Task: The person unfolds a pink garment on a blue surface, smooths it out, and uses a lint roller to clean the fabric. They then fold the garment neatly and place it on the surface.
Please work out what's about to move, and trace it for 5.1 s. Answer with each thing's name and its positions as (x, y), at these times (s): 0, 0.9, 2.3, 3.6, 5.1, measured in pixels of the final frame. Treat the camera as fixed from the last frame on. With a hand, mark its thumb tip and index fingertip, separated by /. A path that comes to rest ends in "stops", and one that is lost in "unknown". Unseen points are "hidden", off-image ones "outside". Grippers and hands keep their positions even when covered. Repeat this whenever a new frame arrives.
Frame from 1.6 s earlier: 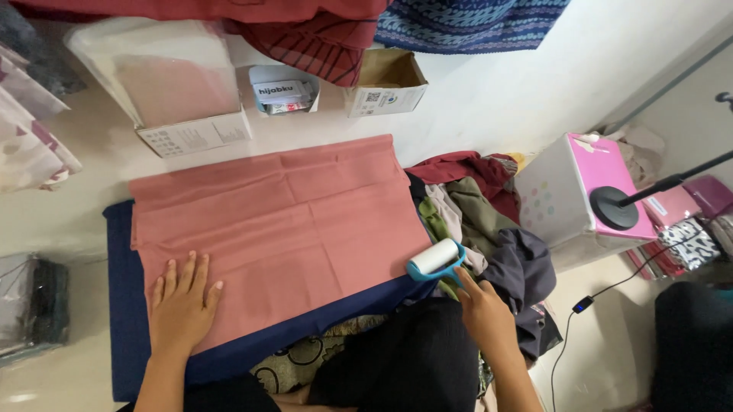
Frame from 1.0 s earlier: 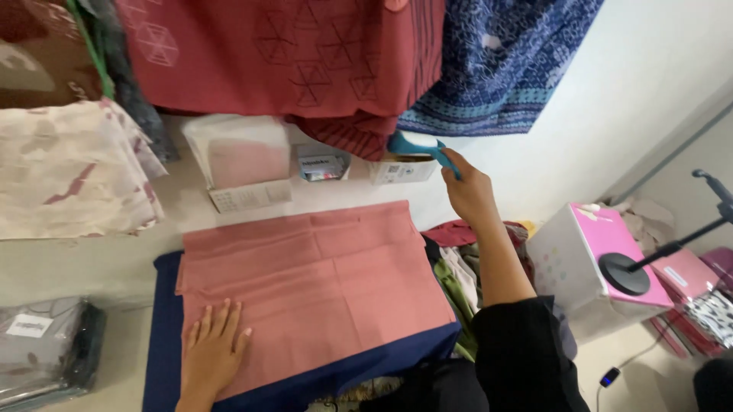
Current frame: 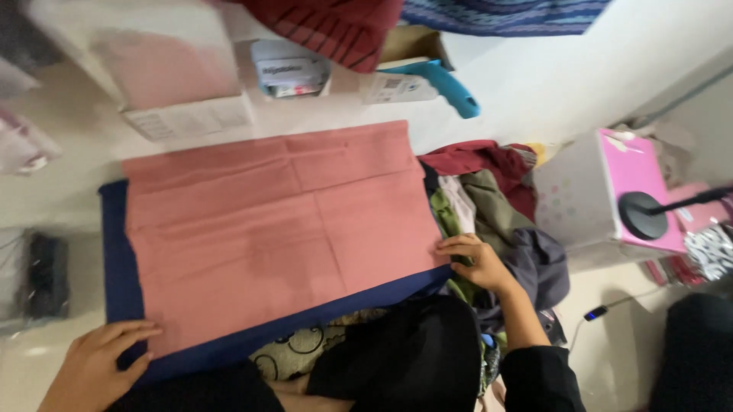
pink garment: (283, 231) (287, 207) (287, 227) (289, 224) (286, 236)
left hand: (143, 362)/(155, 331) (138, 303)/(138, 304) (151, 269)/(150, 266) (146, 244)/(143, 237) (123, 239)/(120, 236)
right hand: (456, 270)/(439, 254) (433, 233)/(427, 228) (413, 206)/(411, 205) (408, 186)/(411, 183) (411, 182)/(412, 179)

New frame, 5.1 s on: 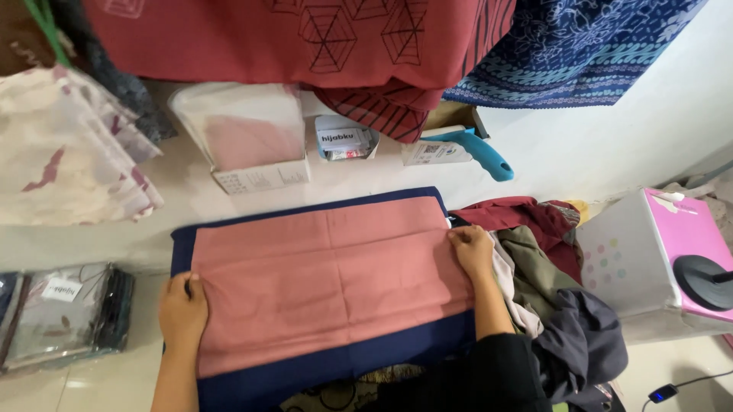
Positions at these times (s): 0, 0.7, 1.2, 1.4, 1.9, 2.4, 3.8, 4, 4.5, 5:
pink garment: (330, 284) (325, 283) (322, 277) (323, 275) (323, 278) (326, 286) (337, 271) (336, 268) (337, 270) (336, 300)
left hand: (194, 280)/(192, 277) (202, 244)/(197, 248) (198, 251)/(194, 253) (206, 248)/(197, 256) (203, 247)/(197, 258) (201, 249)/(194, 251) (198, 238)/(197, 237) (197, 238)/(194, 237) (190, 239)/(189, 237) (146, 291)/(139, 290)
right hand: (451, 236)/(452, 233) (439, 203)/(441, 204) (438, 203)/(440, 205) (442, 201)/(442, 203) (443, 204)/(444, 204) (439, 203)/(442, 202) (459, 215)/(463, 215) (463, 213)/(465, 212) (455, 206)/(457, 202) (499, 230)/(500, 231)

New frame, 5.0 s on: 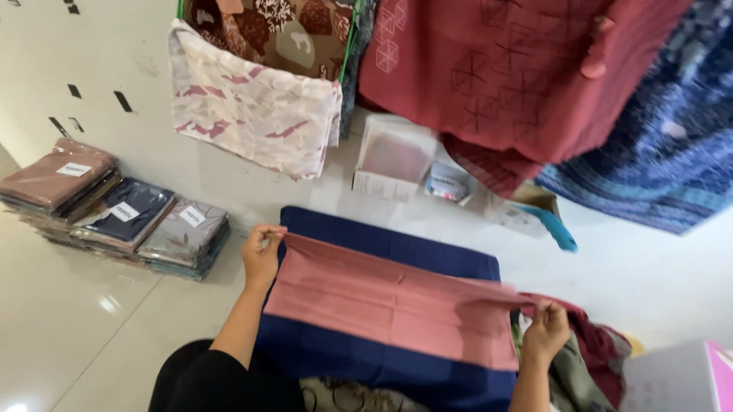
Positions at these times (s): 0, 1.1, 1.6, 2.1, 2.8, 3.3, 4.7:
pink garment: (395, 300) outside (456, 385) (387, 327) (376, 309) (369, 316) (386, 332)
left hand: (282, 234)/(278, 231) outside (225, 124)/(213, 130) (288, 191)/(279, 189) (303, 218)/(296, 218) (352, 264)/(350, 241) (298, 304)/(293, 276)
right hand: (539, 306)/(540, 306) outside outside (552, 272)/(551, 269) (488, 265)/(494, 268) (406, 279)/(415, 262) (462, 343)/(479, 322)

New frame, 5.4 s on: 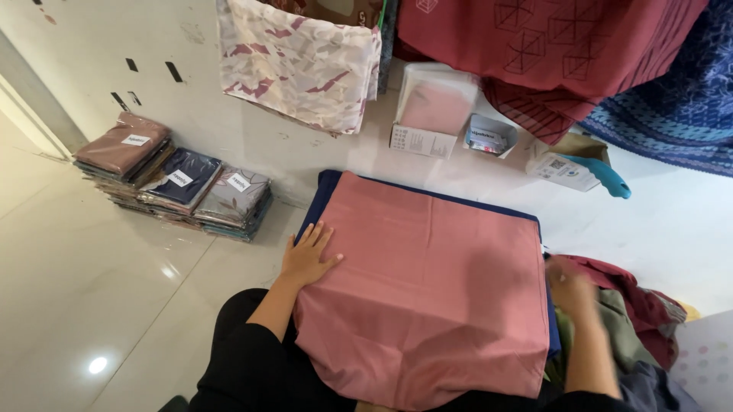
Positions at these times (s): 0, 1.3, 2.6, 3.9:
blue lint roller: (599, 171) (591, 169) (400, 299) (453, 308)
left hand: (341, 256)/(331, 231) (336, 256)/(327, 227) (310, 247)/(310, 240) (316, 243)/(315, 228)
right hand: (551, 268)/(556, 263) (591, 208)/(613, 189) (417, 325)/(409, 308) (465, 341)/(465, 319)

